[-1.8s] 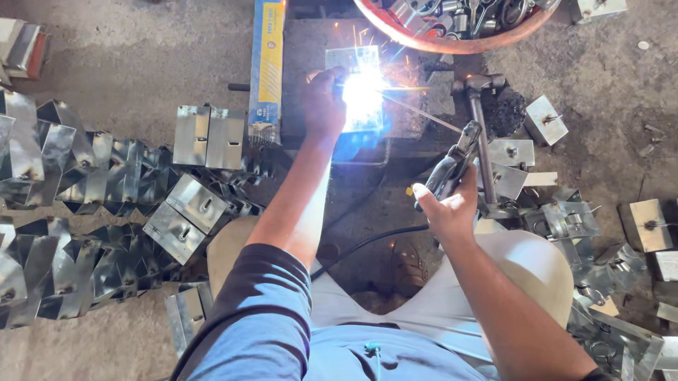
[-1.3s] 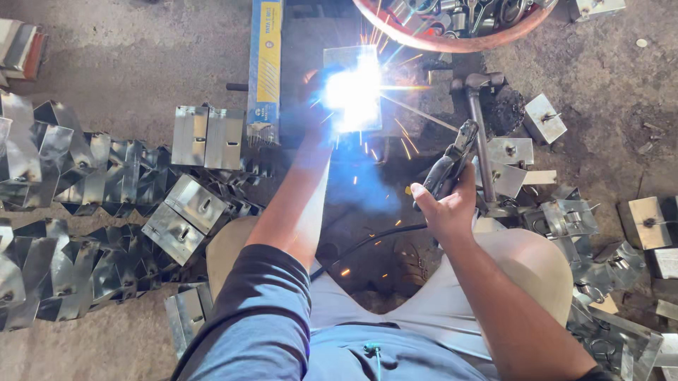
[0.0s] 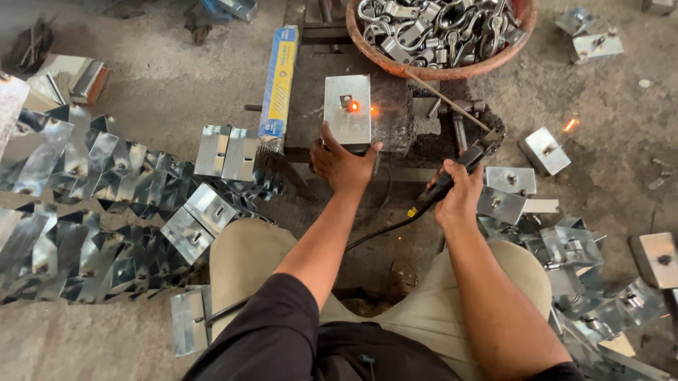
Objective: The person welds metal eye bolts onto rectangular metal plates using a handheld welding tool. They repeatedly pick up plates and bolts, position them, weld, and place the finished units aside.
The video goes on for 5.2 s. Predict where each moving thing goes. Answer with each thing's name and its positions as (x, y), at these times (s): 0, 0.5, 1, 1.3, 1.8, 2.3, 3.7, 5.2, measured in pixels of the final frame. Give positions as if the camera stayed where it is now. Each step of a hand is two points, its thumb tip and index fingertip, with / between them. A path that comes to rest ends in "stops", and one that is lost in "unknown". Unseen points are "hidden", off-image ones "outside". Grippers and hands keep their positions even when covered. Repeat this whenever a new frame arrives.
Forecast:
black welding electrode holder: (463, 167) (494, 176) (485, 175) (459, 174) (444, 170) (444, 171) (446, 165) (314, 193)
rectangular slotted metal plate: (347, 110) (355, 115) (365, 117) (356, 116) (360, 117) (360, 119) (342, 112) (342, 112)
left hand: (376, 145)/(323, 125) (314, 151)/(366, 147) (335, 136)/(327, 94) (318, 149)/(314, 95) (321, 152)/(318, 97) (322, 152)/(318, 99) (361, 191)/(352, 156) (394, 230)/(391, 219)
right hand: (450, 163)/(463, 153) (477, 178)/(489, 166) (472, 169)/(487, 165) (438, 174)/(458, 160) (423, 176)/(442, 161) (425, 176)/(442, 161) (431, 170)/(444, 152) (328, 196)/(323, 171)

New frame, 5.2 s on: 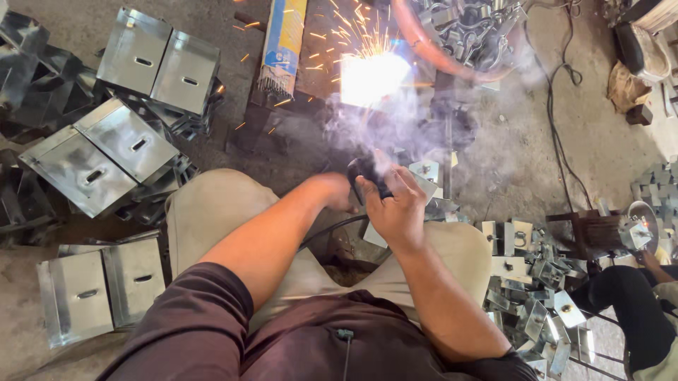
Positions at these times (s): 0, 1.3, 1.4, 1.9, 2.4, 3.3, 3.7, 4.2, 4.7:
black welding electrode holder: (368, 175) (382, 168) (407, 171) (507, 277) (451, 311) (442, 310) stops
rectangular slotted metal plate: (376, 80) (376, 80) (376, 80) (375, 85) (415, 110) hidden hidden hidden hidden
rectangular slotted metal plate: (78, 171) (78, 171) (78, 171) (78, 171) (78, 171) (78, 171) (78, 171) (78, 171) (168, 171)
metal eye bolt with ring: hidden hidden hidden (377, 81) (435, 121) hidden hidden hidden hidden
left hand: (354, 214)/(347, 200) (354, 211)/(350, 187) (358, 209)/(356, 177) (330, 118)/(344, 35) (383, 156)/(406, 110) (445, 190)/(445, 171) (166, 131)/(148, 123) (161, 185)/(146, 175) (151, 140)/(154, 127)
right hand: (363, 178)/(377, 151) (377, 176)/(400, 150) (393, 176)/(424, 151) (521, 277)/(506, 268) (450, 309)/(441, 315) (522, 328)/(511, 333) (527, 222)/(524, 229) (502, 161)/(492, 167) (478, 154)/(477, 161)

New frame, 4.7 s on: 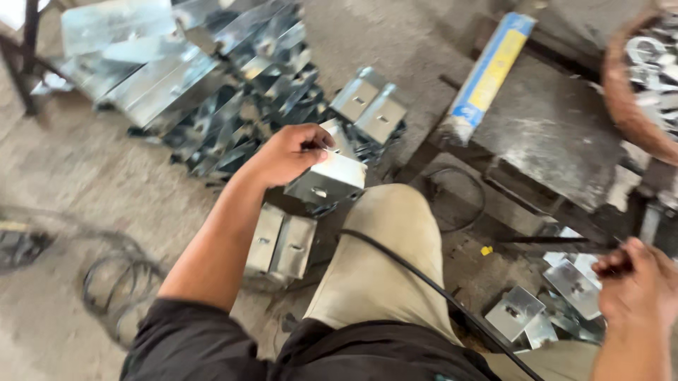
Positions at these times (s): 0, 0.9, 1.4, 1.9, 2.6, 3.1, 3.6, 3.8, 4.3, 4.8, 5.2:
rectangular slotted metal plate: (326, 178) (526, 183) (514, 182) (514, 182) (514, 182) (514, 182) (514, 182) (514, 182) (514, 182) (502, 190) (523, 189)
metal eye bolt with ring: hidden hidden hidden outside (519, 167) (522, 165) (520, 160) (521, 160) (510, 167) (497, 181) (534, 183)
ball-peen hammer: (649, 222) (649, 222) (649, 222) (649, 222) (582, 225) outside (535, 223) (637, 236) (542, 224) (612, 260) (591, 242)
left hand: (323, 156)/(327, 149) (544, 209)/(549, 188) outside/(666, 127) outside/(646, 153) (533, 149)/(523, 142) (543, 151)/(528, 145) (535, 144)/(532, 142) (533, 147)/(528, 143) (522, 159)/(526, 141) (498, 152)/(499, 148) (530, 176)/(552, 158)
right hand: (632, 247)/(630, 255) (525, 228)/(519, 234) (540, 230)/(535, 234) (589, 234)/(593, 232) (564, 256)/(594, 251) outside/(665, 286) (544, 273)/(540, 286) (620, 290)/(597, 295) (546, 268)/(539, 275) (585, 279)/(573, 289) (572, 275)/(571, 278)

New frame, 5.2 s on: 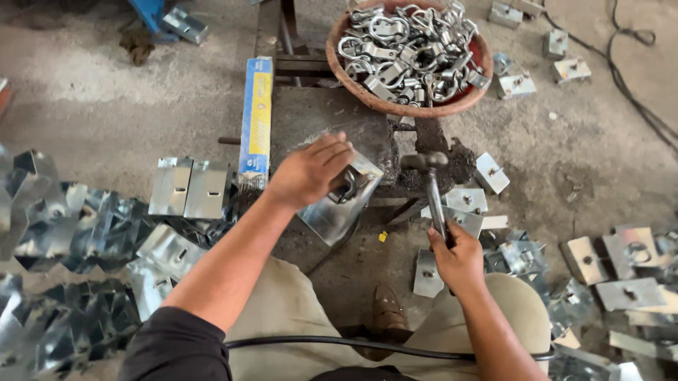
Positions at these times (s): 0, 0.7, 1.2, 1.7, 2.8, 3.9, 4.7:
black welding electrode holder: hidden hidden hidden hidden (589, 286) (394, 195) (391, 196)
rectangular slotted metal plate: (339, 196) (339, 155) (346, 97) (326, 143) stops
metal eye bolt with ring: (344, 185) (336, 168) (352, 119) (326, 141) (326, 141) (332, 132) hidden
ball-peen hammer: (433, 193) (401, 179) (448, 171) (443, 177) (437, 184) stops
left hand: (346, 176)/(350, 155) (321, 133)/(322, 135) (343, 91)/(328, 94) (322, 165)/(318, 145) (317, 129)/(313, 120) stops
right hand: (430, 231)/(435, 231) (399, 215)/(405, 195) (446, 207)/(454, 195) (442, 208)/(453, 196) (585, 298)/(593, 292) (363, 215)/(391, 201) (361, 215)/(388, 201)

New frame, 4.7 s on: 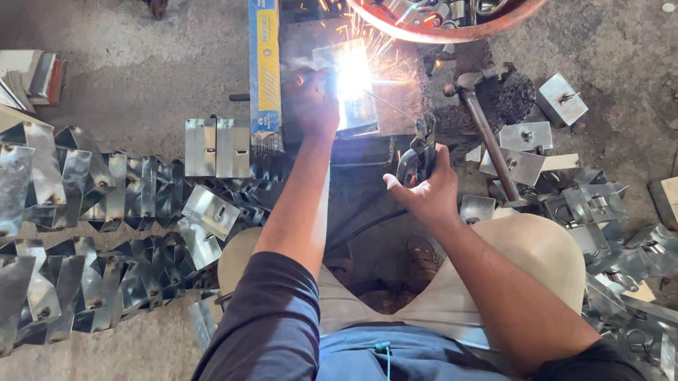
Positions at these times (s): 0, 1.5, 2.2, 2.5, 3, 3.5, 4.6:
black welding electrode holder: (418, 155) (419, 151) (456, 135) (461, 148) (494, 154) (492, 144) (455, 148)
rectangular slotted metal plate: (346, 90) (350, 89) (334, 98) (320, 96) (334, 111) (357, 119) (362, 108)
metal eye bolt with ring: hidden hidden (336, 97) (318, 98) (332, 152) (359, 122) hidden
left hand: (337, 77)/(332, 74) (335, 74)/(330, 71) (365, 132)/(304, 116) (353, 123)/(295, 110) (302, 154)/(360, 146) (317, 156)/(314, 93) (322, 153)/(312, 85)
right hand: (387, 178)/(420, 158) (389, 175)/(421, 153) (417, 151)/(449, 130) (422, 162)/(457, 137) (461, 157)/(497, 136) (462, 156)/(492, 132) (431, 167)/(449, 143)

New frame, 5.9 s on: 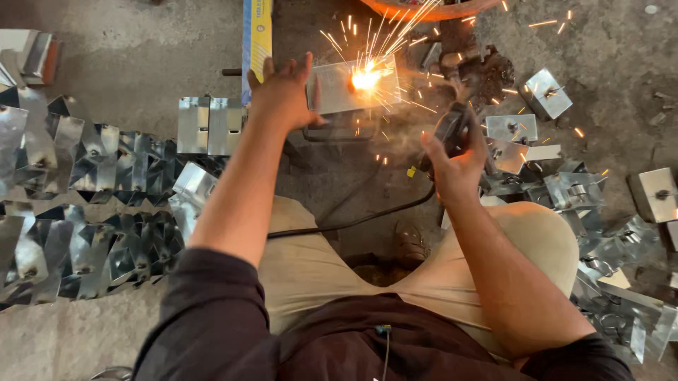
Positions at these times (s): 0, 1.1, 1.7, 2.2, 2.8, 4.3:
black welding electrode holder: (450, 129) (314, 162) (317, 164) (316, 162) (314, 159) (612, 296)
rectangular slotted metal plate: (355, 85) (355, 85) (355, 85) (355, 85) (355, 85) (584, 180)
left hand: (322, 123)/(310, 53) (408, 205)/(414, 195) (408, 203)/(415, 192) (420, 202)/(427, 194) (421, 211)/(431, 196) (582, 190)/(658, 130)
right hand: (432, 135)/(452, 112) (327, 186)/(324, 163) (327, 182)/(324, 159) (328, 182)/(323, 160) (330, 177)/(322, 156) (623, 312)/(616, 326)

